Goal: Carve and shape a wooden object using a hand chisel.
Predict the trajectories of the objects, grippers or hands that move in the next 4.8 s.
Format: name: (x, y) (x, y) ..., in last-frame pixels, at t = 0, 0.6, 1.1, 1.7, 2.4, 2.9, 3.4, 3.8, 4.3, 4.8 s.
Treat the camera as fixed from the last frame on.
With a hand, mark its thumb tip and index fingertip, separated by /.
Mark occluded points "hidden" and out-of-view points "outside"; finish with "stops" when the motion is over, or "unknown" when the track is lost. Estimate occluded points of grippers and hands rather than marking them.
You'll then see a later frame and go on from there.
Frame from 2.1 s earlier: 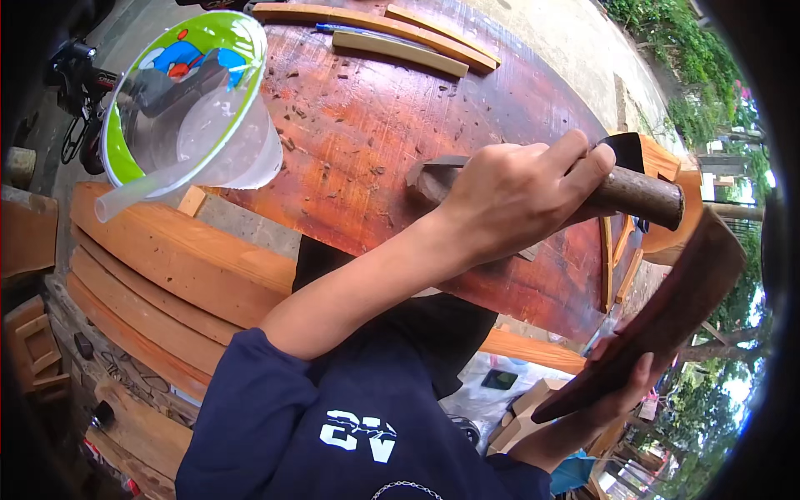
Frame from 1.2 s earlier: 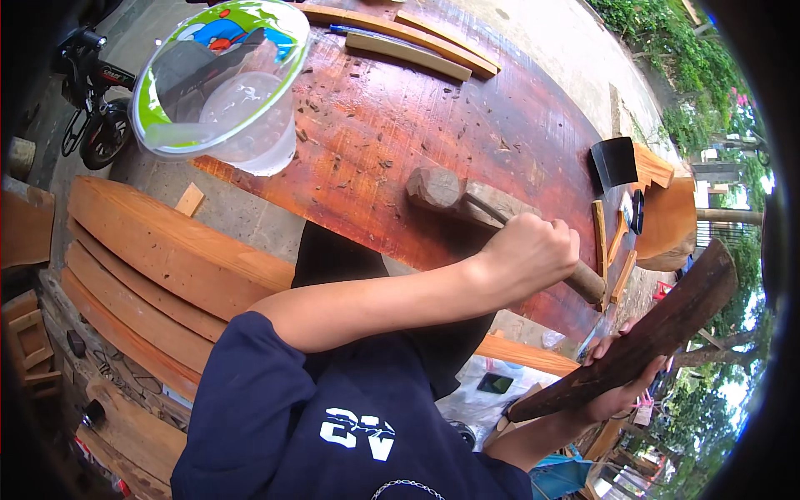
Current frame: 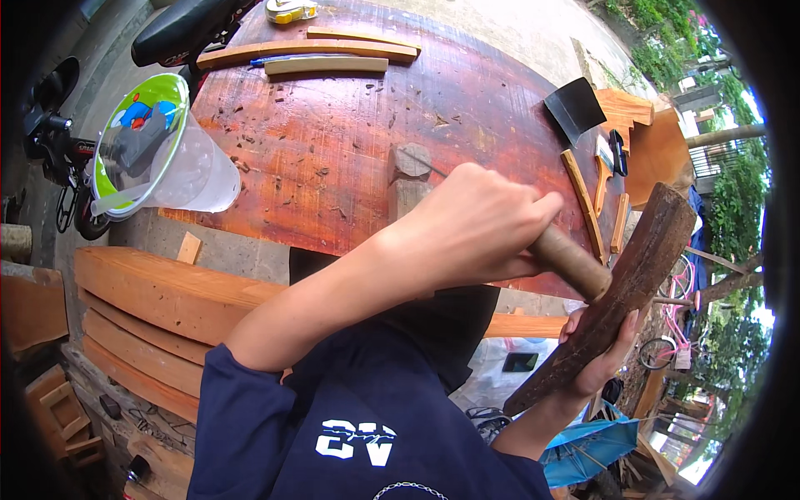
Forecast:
chisel with wooden handle: (548, 247) (571, 192) (560, 177) (549, 155) (525, 112) (553, 149) (553, 144) (549, 144) (528, 121) (535, 119)
long dark wooden mallet: (615, 300) (623, 301) (642, 308) (620, 283) (603, 263) (633, 304) (626, 292) (630, 310) (610, 245) (600, 270)
left hand: (539, 263)/(530, 215) (573, 225)/(560, 172) (569, 213)/(555, 157) (561, 188)/(537, 139) (554, 150)/(518, 109) (565, 182)/(546, 134) (573, 179)/(543, 131) (568, 180)/(534, 130) (554, 152)/(511, 105) (553, 154)/(513, 106)
right hand: (640, 315)/(613, 287) (643, 323)/(621, 287) (619, 356)/(648, 310) (602, 324)/(628, 292) (612, 288)/(610, 256) (653, 316)/(626, 286) (643, 309)/(621, 275) (665, 313)/(648, 261) (635, 270)/(617, 239) (622, 275)/(603, 251)

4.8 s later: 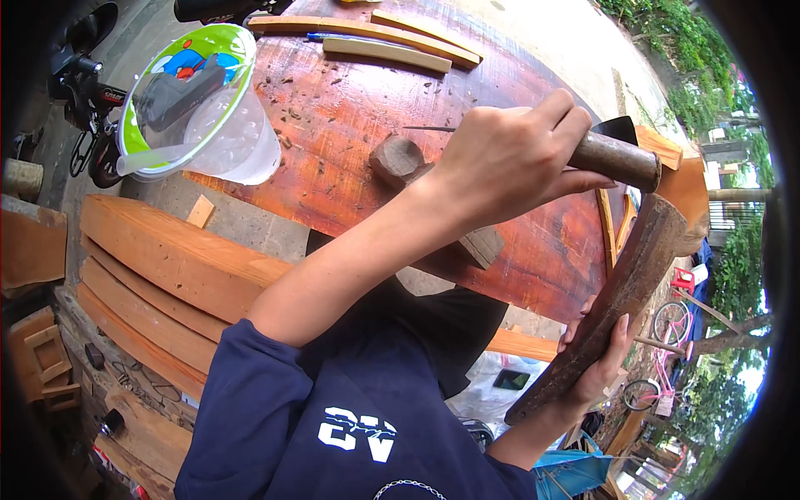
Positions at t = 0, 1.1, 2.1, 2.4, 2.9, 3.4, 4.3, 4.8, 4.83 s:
chisel with wooden handle: (588, 151) (561, 123) (508, 316) (452, 301) (572, 342) (581, 339) (606, 289) (607, 261) (608, 261)
long dark wooden mallet: (615, 306) (668, 338) (583, 312) (570, 308) (583, 284) (575, 335) (596, 399) (600, 389) (601, 389)
left hand: (597, 188)/(570, 134) (585, 161)/(537, 108) (496, 318)/(507, 285) (447, 309)/(460, 280) (549, 337)/(579, 315) (562, 316)/(595, 321) (597, 302)/(601, 267) (597, 272)/(600, 240) (597, 272)/(601, 240)
right hand: (635, 315)/(620, 288) (716, 328)/(701, 284) (578, 319)/(618, 294) (562, 320)/(610, 294) (568, 317)/(601, 282) (580, 366)/(574, 333) (626, 411)/(621, 374) (623, 397)/(620, 363) (622, 394)/(617, 361)

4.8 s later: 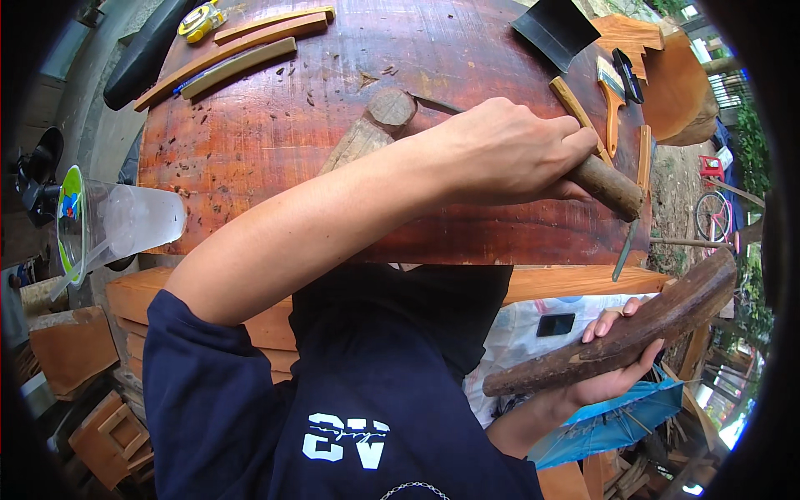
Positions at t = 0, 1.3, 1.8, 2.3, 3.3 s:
chisel with wooden handle: (588, 172) (590, 78) (572, 57) (557, 38) (558, 78)
long dark wooden mallet: (631, 337) (696, 326) (728, 282) (720, 274) (547, 156)
left hand: (578, 192)/(568, 148) (619, 127)/(565, 67) (607, 101)/(548, 50) (609, 78)/(533, 42) (602, 116)/(548, 63)
right hand: (658, 341)/(646, 297) (753, 334)/(735, 262) (770, 276)/(743, 226) (761, 267)/(737, 211) (546, 149)/(570, 115)

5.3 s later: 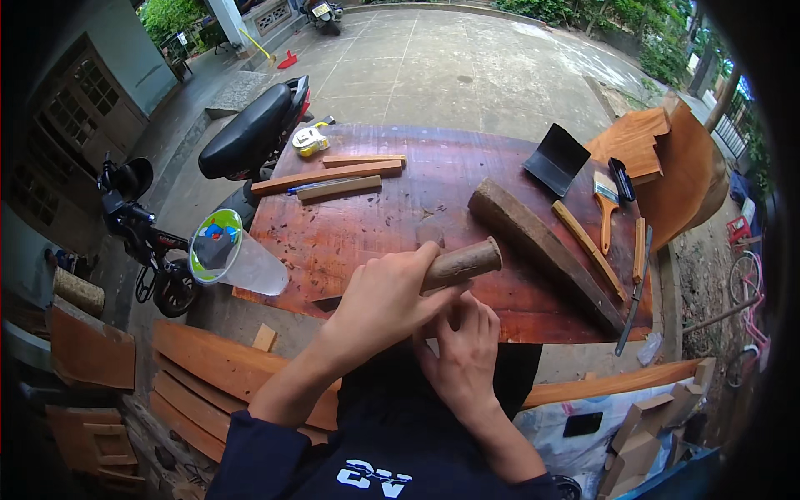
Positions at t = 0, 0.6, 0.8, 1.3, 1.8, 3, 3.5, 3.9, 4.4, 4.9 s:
chisel with wooden handle: (440, 270) (520, 267) (528, 254) (520, 274) (448, 230) (403, 248) stops
wooden block with carved round end: (438, 306) (441, 270) (435, 267) (437, 271) (545, 237) (523, 199) (519, 225) (515, 272) (502, 234) (494, 258)
left hand: (456, 284)/(429, 265) (546, 288)/(549, 240) (549, 267)/(557, 226) (541, 291)/(560, 253) (459, 245)/(450, 205) (550, 232)/(528, 186) (562, 230)/(547, 200) (545, 297)/(549, 263) (557, 254)/(548, 233) (549, 280)/(546, 228)
right hand: (421, 329)/(435, 297) (463, 335)/(482, 304) (496, 329)/(520, 294) (472, 338)/(502, 296) (525, 277)/(537, 253) (504, 267)/(516, 219) (487, 283)/(494, 237) (548, 315)/(459, 308) (538, 273)/(489, 250) (521, 270)/(463, 274)

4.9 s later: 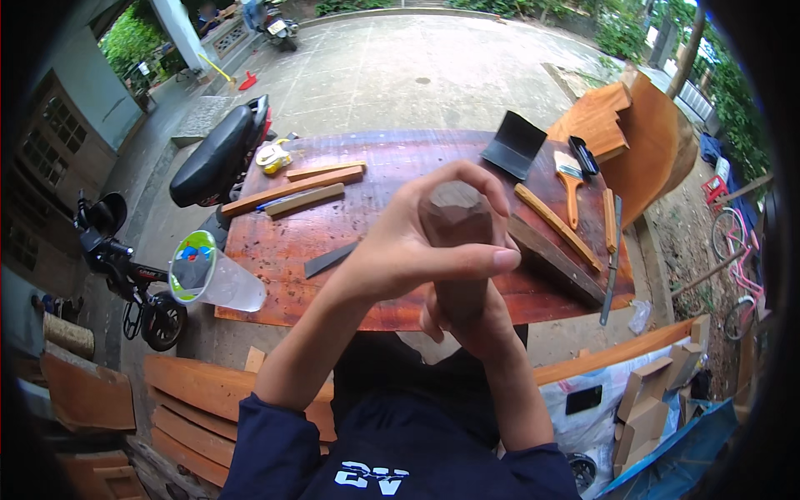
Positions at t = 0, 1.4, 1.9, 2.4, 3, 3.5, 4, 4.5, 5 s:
chisel with wooden handle: (344, 252) (344, 252) (344, 252) (344, 252) (344, 252) (344, 252) (329, 260) (391, 277) (490, 313)
wooden block with carved round end: (459, 247) (417, 216) (440, 226) (501, 196) (494, 231) (443, 252) (303, 275) (350, 293) (388, 276)
left hand: (511, 258)/(502, 210) (343, 50)/(400, 97) (399, 69)/(386, 134) (521, 216)/(504, 194) (481, 253)/(485, 208) (441, 279)/(428, 225) (314, 294)/(285, 270) (348, 311)/(336, 277) (384, 257)/(389, 235)
right hand: (489, 256)/(434, 268) (468, 262)/(413, 290) (481, 263)/(456, 240) (527, 236)/(485, 217) (559, 228)/(577, 169) (540, 215)/(514, 200) (341, 283)/(338, 251) (476, 286)/(476, 259) (554, 343)/(528, 301)

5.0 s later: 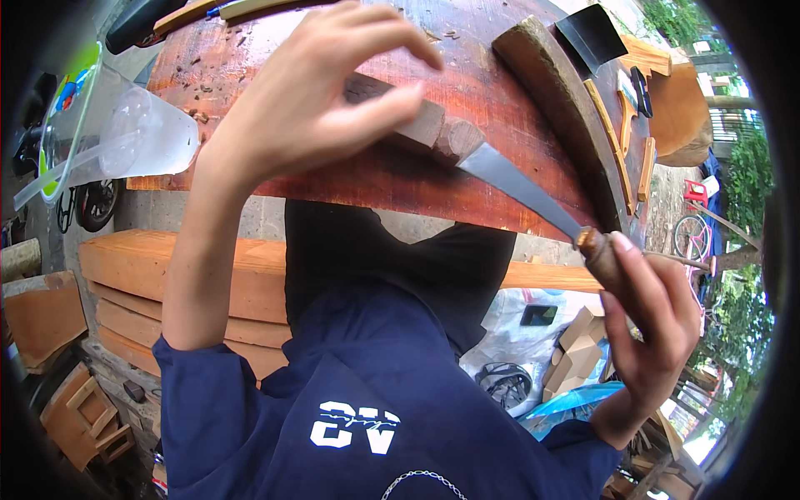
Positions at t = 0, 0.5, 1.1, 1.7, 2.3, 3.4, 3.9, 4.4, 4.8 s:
chisel with wooden handle: (581, 237) (551, 240) (559, 241) (579, 215) (576, 236) (594, 348) (548, 335) (540, 317) (545, 275)
wooden block with carved round end: (419, 122) (425, 136) (431, 142) (429, 145) (425, 184) (409, 160) (413, 154) (423, 145) (428, 142)
left hand: (423, 88)/(435, 58) (449, 82)/(471, 53) (450, 84)/(473, 41) (432, 79)/(410, 73) (429, 120)/(427, 106) (432, 99)/(407, 107) (441, 97)/(420, 97) (444, 93)/(417, 90) (437, 89)/(403, 89)
right hand: (616, 293)/(631, 242) (609, 296)/(590, 259) (591, 295)/(598, 229) (615, 263)/(613, 203) (619, 279)/(605, 224) (561, 302)/(563, 255) (554, 294)/(543, 255) (538, 291)/(549, 250) (534, 256)/(552, 208)

